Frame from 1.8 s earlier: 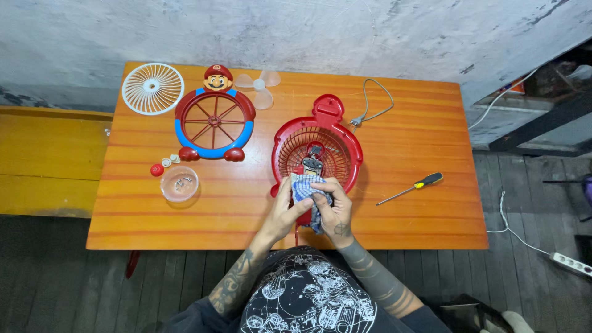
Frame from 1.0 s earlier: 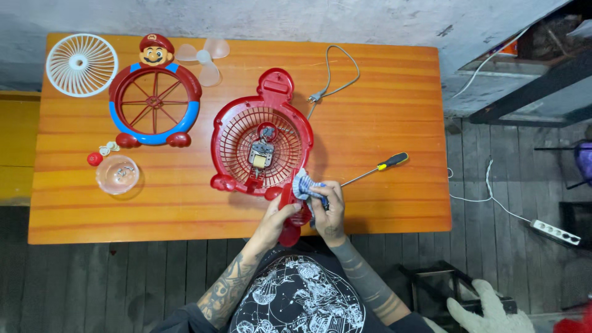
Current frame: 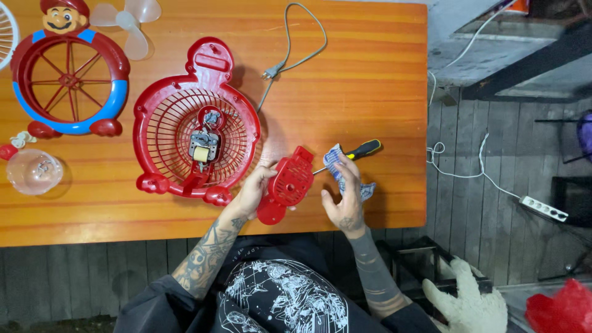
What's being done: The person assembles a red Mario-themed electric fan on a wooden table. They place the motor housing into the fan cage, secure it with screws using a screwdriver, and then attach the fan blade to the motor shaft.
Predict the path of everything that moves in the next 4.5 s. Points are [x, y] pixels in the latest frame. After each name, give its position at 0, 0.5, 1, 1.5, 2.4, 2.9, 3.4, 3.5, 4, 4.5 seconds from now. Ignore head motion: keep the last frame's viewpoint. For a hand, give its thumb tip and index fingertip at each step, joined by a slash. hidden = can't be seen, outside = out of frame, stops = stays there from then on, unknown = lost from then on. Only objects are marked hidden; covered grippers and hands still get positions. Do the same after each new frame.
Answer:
red plastic motor housing cover: [289, 183] [247, 198] [192, 157] [185, 137] [184, 125] [191, 126] [195, 126] [196, 126] [192, 133] [192, 133]
left hand: [272, 170]/[291, 159] [242, 178]/[265, 175] [156, 154]/[188, 157] [168, 135]/[179, 123] [173, 138]/[171, 113] [183, 142]/[176, 115] [186, 143]/[180, 116] [186, 142]/[181, 116] [176, 158]/[184, 113] [177, 149]/[183, 113]
right hand: [323, 190]/[336, 162] [263, 211]/[246, 172] [189, 180]/[208, 142] [175, 163]/[202, 131] [181, 156]/[203, 118] [188, 153]/[209, 120] [190, 151]/[211, 120] [193, 154]/[213, 122] [192, 164]/[204, 119] [194, 164]/[204, 117]

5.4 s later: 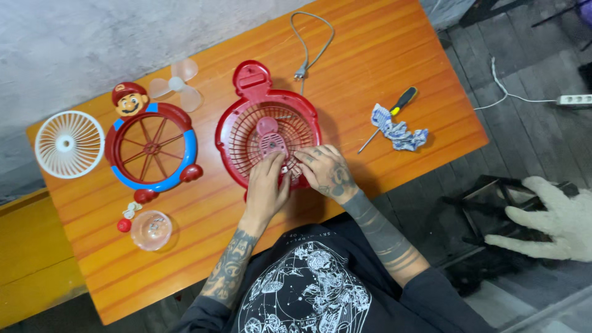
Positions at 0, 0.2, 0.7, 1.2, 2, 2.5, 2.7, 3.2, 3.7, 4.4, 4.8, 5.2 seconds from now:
blue and white checkered cloth: [399, 132] [399, 132] [366, 129] [384, 132] [388, 108] stops
yellow and black screwdriver: [391, 116] [391, 116] [391, 116] [374, 124] [357, 119] [353, 121] [343, 127] [225, 187] [139, 223] [124, 216] [126, 204] [167, 192]
small metal screw: hidden hidden hidden hidden hidden hidden hidden hidden hidden hidden [57, 255] [113, 250]
left hand: [286, 176]/[282, 153] [336, 165]/[338, 149] [373, 137]/[365, 117] [369, 136]/[369, 125] [352, 129]/[351, 124] [347, 138]/[347, 131] [337, 151]/[334, 140] [197, 227]/[193, 219] [135, 251]/[132, 250] [132, 241]/[125, 242] [116, 247]/[97, 243] [142, 238]/[133, 234]
right hand: [302, 166]/[297, 154] [348, 138]/[343, 131] [393, 140]/[384, 129] [402, 113]/[390, 97] [391, 94]/[383, 79] [376, 99]/[374, 70] [360, 110]/[360, 72] [211, 196]/[204, 163] [120, 234]/[102, 214] [98, 227]/[77, 210] [98, 213]/[80, 187] [146, 200]/[140, 165]

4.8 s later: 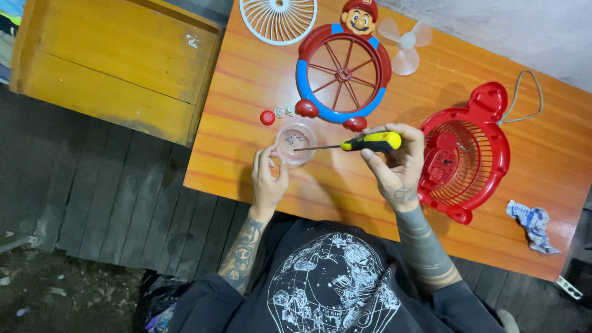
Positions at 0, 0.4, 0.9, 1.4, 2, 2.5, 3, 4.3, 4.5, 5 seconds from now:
yellow and black screwdriver: [345, 146] [423, 193] [565, 270] outside outside [585, 267] [586, 267] [562, 263] [543, 254] [504, 231]
small metal screw: [294, 150] [337, 188] [448, 234] [505, 258] [488, 244] [486, 246] [489, 245] [485, 244] [472, 236] hidden
left hand: [283, 161]/[275, 145] [335, 185]/[331, 175] [422, 223]/[425, 218] [473, 242]/[477, 237] [455, 226]/[453, 219] [455, 231]/[465, 214] [459, 234]/[468, 214] [456, 230]/[463, 213] [447, 225]/[454, 207] [426, 242]/[430, 218]
right hand: [364, 153]/[390, 128] [455, 200]/[495, 178] outside outside outside outside outside [569, 267]/outside [549, 256]/outside [507, 234]/[548, 223]

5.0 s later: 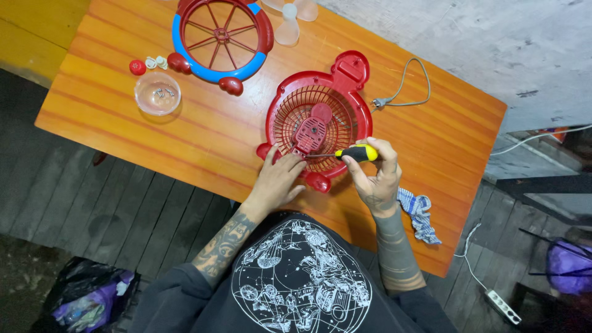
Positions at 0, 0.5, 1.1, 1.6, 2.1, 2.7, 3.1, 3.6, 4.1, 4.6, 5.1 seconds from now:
yellow and black screwdriver: [339, 154] [326, 150] [320, 151] [316, 148] [329, 161] [331, 165] [332, 167] [333, 169] [318, 166] [308, 153] [321, 158]
left hand: [301, 189]/[303, 163] [291, 174]/[296, 165] [296, 174]/[298, 167] [298, 173]/[300, 167] [299, 174]/[303, 167] [300, 175]/[307, 168] [303, 175]/[308, 169] [302, 175]/[306, 169] [305, 146]/[320, 115] stops
right hand: [345, 158]/[371, 139] [333, 155]/[353, 133] [324, 157]/[342, 137] [319, 161]/[317, 130] [332, 169]/[331, 147] [332, 158]/[343, 152] [335, 160]/[348, 156] [334, 174]/[341, 152] [319, 175]/[319, 167] [297, 150]/[313, 136] [312, 152]/[338, 152]

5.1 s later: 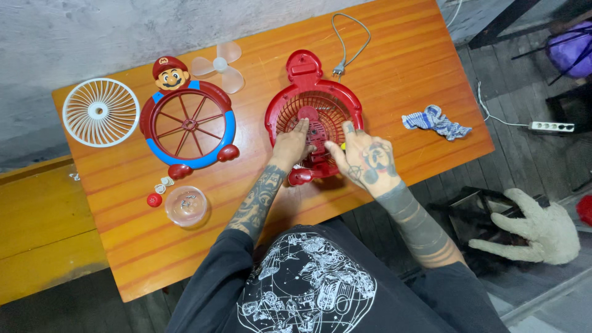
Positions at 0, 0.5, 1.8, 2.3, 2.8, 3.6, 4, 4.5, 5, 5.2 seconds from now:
yellow and black screwdriver: [340, 146] hidden hidden [332, 149] [333, 147] [336, 144] [339, 142] [338, 135] [225, 165] [176, 198]
left hand: [312, 149]/[304, 118] [312, 148]/[304, 118] [312, 147]/[303, 117] [312, 146]/[304, 116] [312, 147]/[304, 117] [312, 147]/[303, 117] [312, 145]/[302, 116] [305, 142]/[297, 122] [205, 188]/[196, 177] [173, 220]/[161, 211]
right hand: [331, 148]/[348, 132] [327, 142]/[337, 126] [331, 145]/[341, 131] [324, 154]/[326, 120] [331, 147]/[343, 131] [331, 150]/[335, 129] [324, 141]/[341, 135] [324, 131]/[340, 126] [224, 155]/[233, 142] [178, 189]/[180, 173]

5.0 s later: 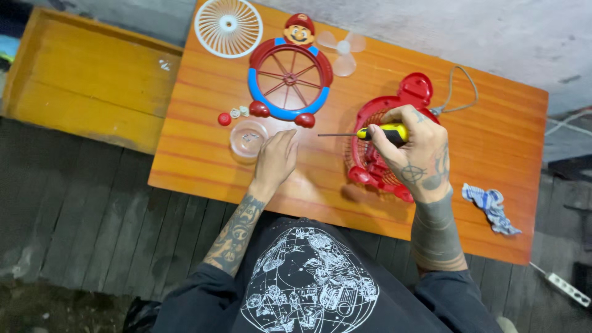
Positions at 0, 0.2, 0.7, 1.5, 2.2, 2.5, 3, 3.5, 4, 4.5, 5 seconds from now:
yellow and black screwdriver: [364, 134] [305, 133] [254, 125] [257, 123] [299, 131] [341, 150] [440, 194] [497, 217] [505, 218] [501, 214] [475, 199]
small metal screw: hidden hidden hidden [224, 136] [250, 139] [280, 146] [361, 174] [414, 200] [421, 205] [422, 205] [407, 197]
left hand: [295, 145]/[294, 131] [250, 152]/[248, 138] [242, 167]/[234, 151] [245, 161]/[236, 146] [252, 143]/[254, 134] [274, 147]/[278, 142] [346, 176]/[347, 166] [392, 195]/[396, 182] [400, 201]/[402, 186] [400, 200]/[407, 187] [392, 196]/[397, 182]
right hand: [371, 126]/[387, 121] [313, 127]/[324, 116] [256, 126]/[258, 117] [261, 121]/[265, 111] [317, 129]/[326, 116] [362, 151]/[372, 140] [469, 198]/[480, 191] [525, 222]/[538, 215] [536, 220]/[548, 212] [527, 213]/[541, 205] [500, 196]/[511, 178]

